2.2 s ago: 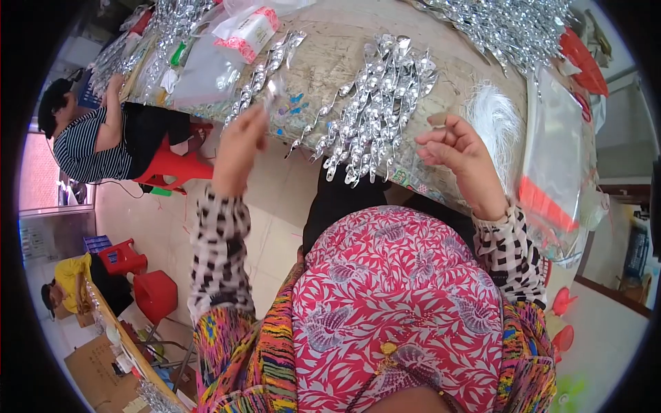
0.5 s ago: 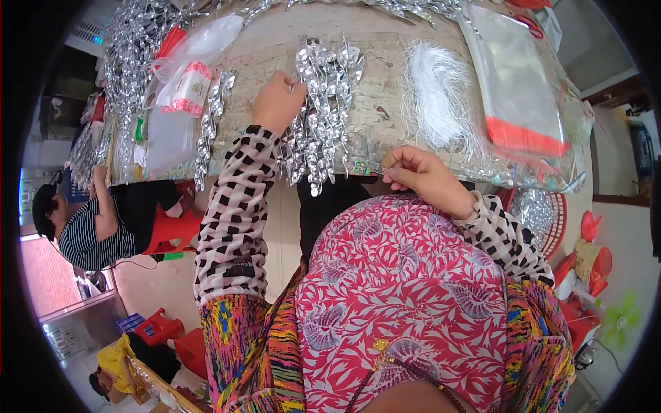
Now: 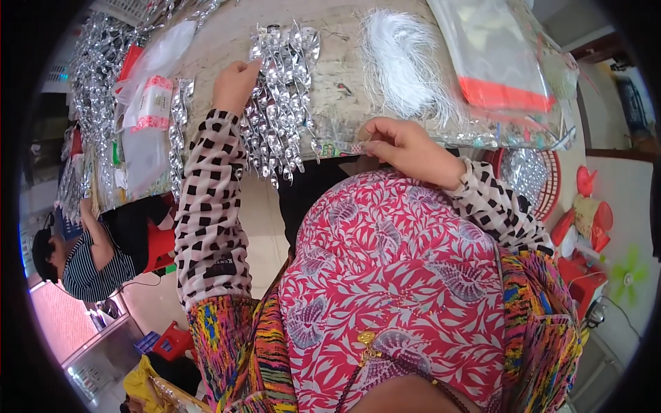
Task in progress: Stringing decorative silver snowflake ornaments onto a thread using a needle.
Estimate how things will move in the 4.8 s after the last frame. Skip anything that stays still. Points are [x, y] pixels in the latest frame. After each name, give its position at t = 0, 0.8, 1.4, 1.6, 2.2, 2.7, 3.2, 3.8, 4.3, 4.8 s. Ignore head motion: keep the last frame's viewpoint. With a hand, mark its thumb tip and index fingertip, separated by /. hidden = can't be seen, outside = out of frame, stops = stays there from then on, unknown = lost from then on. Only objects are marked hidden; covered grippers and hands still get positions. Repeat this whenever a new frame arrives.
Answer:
twisted silver ornament: [249, 103] [260, 134] [334, 122] [336, 123] [333, 120] [313, 133] [325, 155] [323, 160] [329, 142] [329, 129]
white thread: hidden hidden [386, 96] [379, 101] [372, 106] [360, 101] [345, 95] [356, 94] [358, 102] [358, 101]
left hand: [257, 63]/[251, 77] [278, 106]/[280, 104] [369, 103]/[364, 103] [373, 105]/[367, 106] [364, 105]/[361, 108] [345, 126]/[343, 129] [339, 105]/[352, 108] [328, 106]/[344, 112] [341, 115]/[344, 99] [348, 121]/[351, 97]
right hand: [371, 149]/[365, 143] [392, 98]/[392, 93] [396, 97]/[398, 93] [392, 97]/[393, 93] [378, 105]/[379, 91] [376, 92]/[373, 87] [358, 97]/[356, 92] [367, 104]/[368, 102] [365, 106]/[366, 89] [363, 101]/[361, 78]

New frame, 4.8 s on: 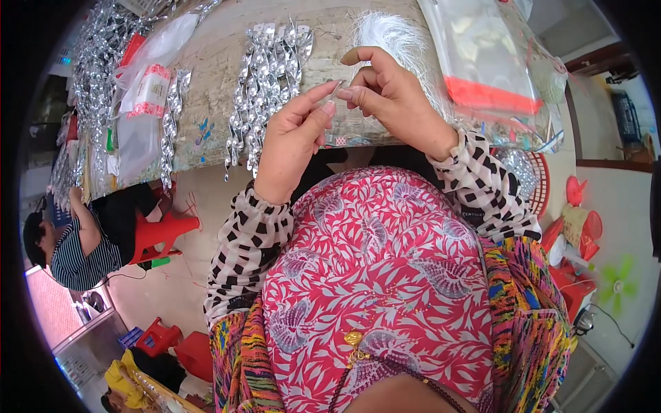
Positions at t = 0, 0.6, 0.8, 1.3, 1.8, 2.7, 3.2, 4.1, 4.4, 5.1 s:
twisted silver ornament: [313, 116] [303, 115] [303, 116] [298, 115] [276, 120] [328, 175] [296, 175] hidden hidden hidden
white thread: [342, 90] [346, 84] [343, 74] [351, 71] [338, 82] [343, 117] [350, 100] [334, 122] [342, 126] [339, 120]
left hand: [332, 108]/[336, 87] [323, 110]/[327, 91] [326, 109]/[331, 89] [322, 107]/[327, 89] [299, 107]/[307, 87] [341, 131]/[356, 140] [326, 116]/[335, 121] [327, 123]/[330, 128] [324, 128]/[328, 128] [333, 127]/[336, 127]
right hand: [347, 90]/[346, 69] [353, 66]/[349, 70] [349, 70]/[347, 70] [370, 61]/[369, 62] [354, 75]/[357, 79] [348, 96]/[351, 99] [371, 74]/[367, 79] [350, 109]/[335, 91] [357, 132]/[355, 137] [360, 141]/[343, 129]

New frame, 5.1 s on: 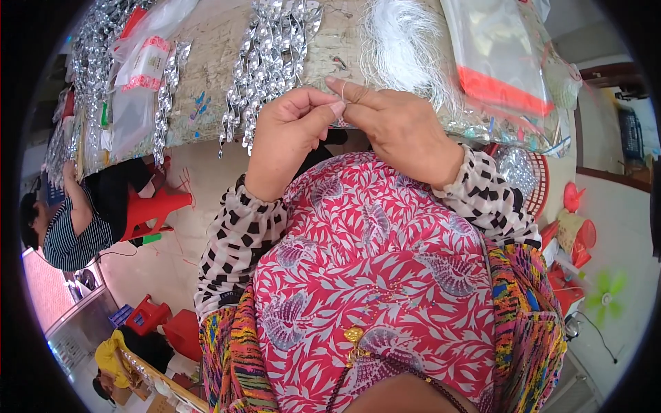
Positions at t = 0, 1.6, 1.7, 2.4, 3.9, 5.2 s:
twisted silver ornament: hidden hidden hidden hidden [203, 132] [173, 102]
white thread: [344, 100] [338, 123] [337, 121] [343, 108] [200, 95] hidden
left hand: [337, 107]/[340, 107] [328, 115]/[329, 116] [325, 113]/[326, 114] [341, 118]/[347, 130] [192, 147]/[207, 133] [244, 53]/[238, 58]
right hand: [365, 124]/[347, 110] [338, 120]/[330, 81] [339, 113]/[337, 74] [369, 99]/[361, 72] [333, 107]/[327, 93] [333, 106]/[328, 102]

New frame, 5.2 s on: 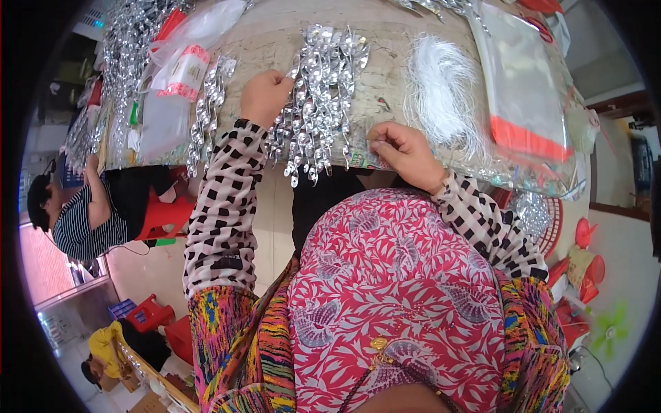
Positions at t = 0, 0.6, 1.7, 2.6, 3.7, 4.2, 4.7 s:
twisted silver ornament: [282, 108] [282, 95] [361, 204] [341, 168] [386, 151] [371, 147] [363, 152]
white thread: hidden hidden hidden [426, 126] [426, 133] [434, 135] [402, 157]
left hand: [289, 79]/[283, 83] [292, 73]/[285, 63] [370, 209]/[379, 188] [370, 161]/[372, 157] [424, 140]/[418, 136] [404, 147]/[401, 146] [395, 153]/[391, 150]
right hand: [376, 146]/[371, 142] [374, 143]/[371, 139] [406, 175]/[400, 180] [429, 126]/[431, 122] [433, 122]/[427, 125] [469, 123]/[467, 100] [414, 165]/[412, 160]

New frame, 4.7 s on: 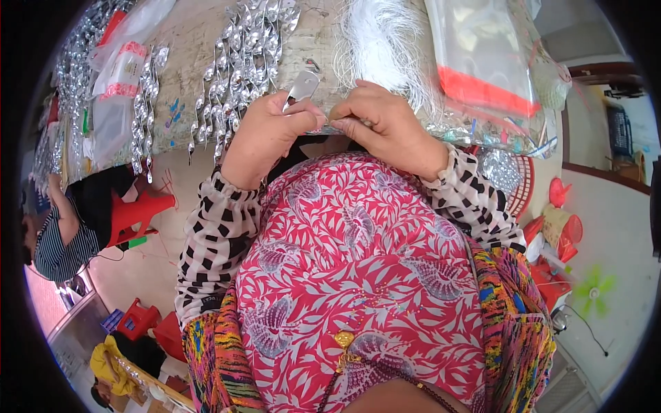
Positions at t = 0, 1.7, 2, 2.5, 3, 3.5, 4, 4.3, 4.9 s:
twisted silver ornament: [283, 119] [312, 122] [310, 119] [291, 114] [264, 118] [262, 126] [269, 142] stops
white thread: [327, 119] [342, 91] [336, 94] [336, 67] [322, 76] [309, 102] [306, 122] stops
left hand: [318, 115]/[316, 112] [322, 111]/[331, 95] [324, 115]/[331, 95] [300, 105]/[308, 87] [280, 108]/[287, 90] [273, 125]/[279, 106] [278, 143]/[288, 126] stops
right hand: [342, 125]/[340, 121] [343, 97]/[350, 78] [342, 95]/[345, 75] [353, 53]/[353, 52] [359, 67]/[362, 62] [339, 99]/[341, 94] [327, 117]/[328, 112] [325, 116]/[325, 111] [324, 105]/[321, 100]

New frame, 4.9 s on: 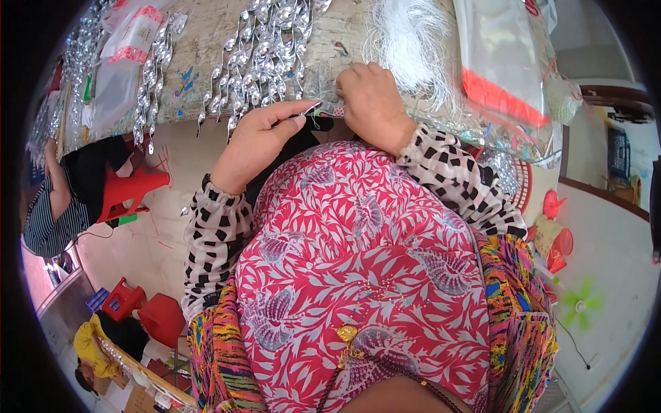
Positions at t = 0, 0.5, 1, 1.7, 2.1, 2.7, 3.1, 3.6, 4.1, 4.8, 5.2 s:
twisted silver ornament: [292, 118] [288, 113] [290, 118] [296, 123] [323, 174] [310, 180] [308, 183] hidden hidden hidden hidden
white thread: [326, 104] [329, 93] [324, 103] [356, 80] [330, 121] [337, 104] [339, 106] [344, 108] [351, 115] [353, 119] [345, 120]
left hand: [301, 121]/[312, 104] [297, 118]/[310, 100] [298, 125]/[311, 105] [298, 130]/[311, 113] [323, 163]/[338, 158] [319, 118]/[330, 120] [324, 117]/[329, 116] [324, 116]/[328, 113] [330, 121]/[335, 117] stops
right hand: [348, 89]/[346, 84] [353, 84]/[354, 83] [345, 92]/[342, 85] [403, 48]/[397, 51] [342, 83]/[341, 92] [347, 94]/[349, 100] [349, 101]/[346, 107] [359, 98]/[359, 97] [352, 120]/[347, 115] [380, 95]/[369, 91] [355, 119]/[347, 113]

